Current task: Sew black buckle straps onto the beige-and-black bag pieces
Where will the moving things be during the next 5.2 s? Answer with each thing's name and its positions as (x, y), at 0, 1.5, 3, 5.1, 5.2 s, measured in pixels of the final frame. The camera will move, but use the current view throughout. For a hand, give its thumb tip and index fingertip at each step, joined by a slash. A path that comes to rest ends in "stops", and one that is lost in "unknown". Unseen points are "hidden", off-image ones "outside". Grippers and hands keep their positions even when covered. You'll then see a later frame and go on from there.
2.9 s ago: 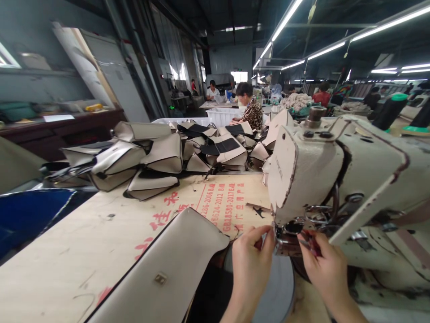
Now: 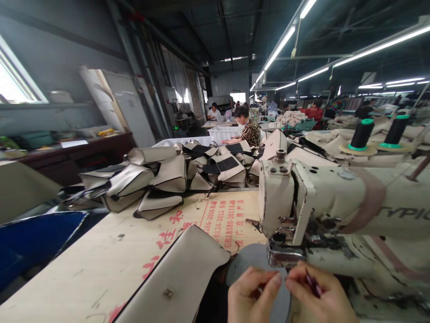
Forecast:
pink thread snips: (313, 285) (301, 272) (288, 256) (360, 265) (360, 265)
beige-and-black bag with metal clasp: (180, 282) (180, 282) (180, 282) outside outside
right hand: (287, 285)/(287, 289) (283, 265)/(290, 248) (275, 250)/(272, 242) (296, 310)/(282, 302) (296, 301)/(283, 285)

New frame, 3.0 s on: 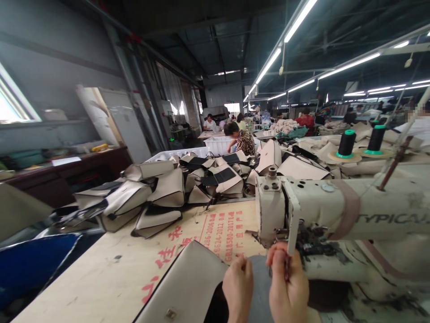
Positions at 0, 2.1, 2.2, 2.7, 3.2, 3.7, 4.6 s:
pink thread snips: (288, 266) (357, 271) stops
beige-and-black bag with metal clasp: (188, 291) outside outside (286, 320) (286, 318) (283, 312) (265, 322)
right hand: (275, 261)/(272, 253) (299, 321)/(286, 314) (299, 312)/(286, 296) (288, 312)/(291, 322) (288, 310)/(289, 321) (291, 307)/(278, 303) (281, 290)/(277, 301)

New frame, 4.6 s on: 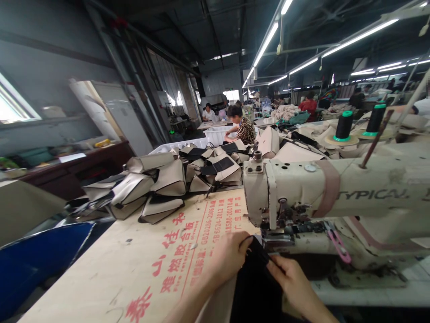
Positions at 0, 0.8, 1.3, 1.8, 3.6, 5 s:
beige-and-black bag with metal clasp: (245, 287) (238, 276) (215, 291) (216, 276) (211, 277) (213, 280)
right hand: (267, 262)/(264, 272) (266, 246)/(261, 247) (267, 248)/(260, 253) unknown

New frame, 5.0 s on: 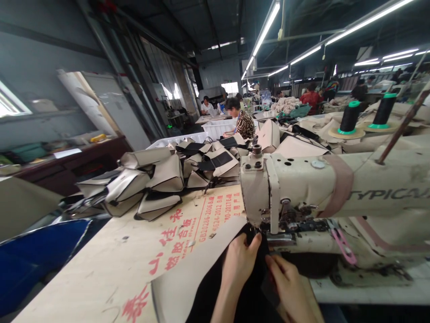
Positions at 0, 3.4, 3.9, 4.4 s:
beige-and-black bag with metal clasp: (208, 283) (210, 272) (225, 269) (210, 298)
left hand: (256, 235)/(248, 251) (253, 227)/(249, 239) (250, 243)/(255, 225) (213, 309)/(210, 294)

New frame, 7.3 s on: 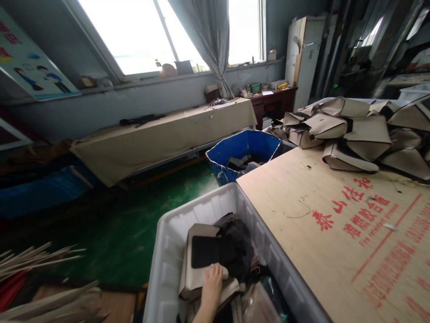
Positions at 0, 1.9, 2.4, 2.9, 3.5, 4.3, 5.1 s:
beige-and-black bag with buckle strap: (205, 258) hidden outside outside hidden hidden hidden

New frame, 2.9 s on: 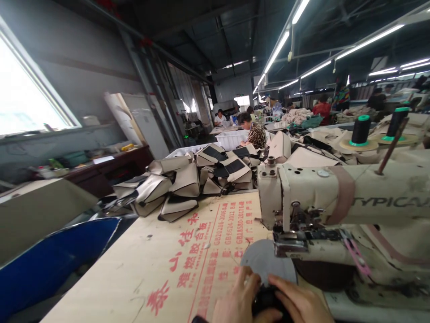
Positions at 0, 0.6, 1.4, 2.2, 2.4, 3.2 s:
beige-and-black bag with buckle strap: (266, 306) (278, 298) (279, 295) (270, 300) (273, 302) (276, 293)
right hand: (278, 292)/(266, 279) (277, 277)/(273, 267) (281, 296)/(294, 303) (284, 282)/(276, 280) (285, 282)/(277, 277) (274, 272)/(267, 271)

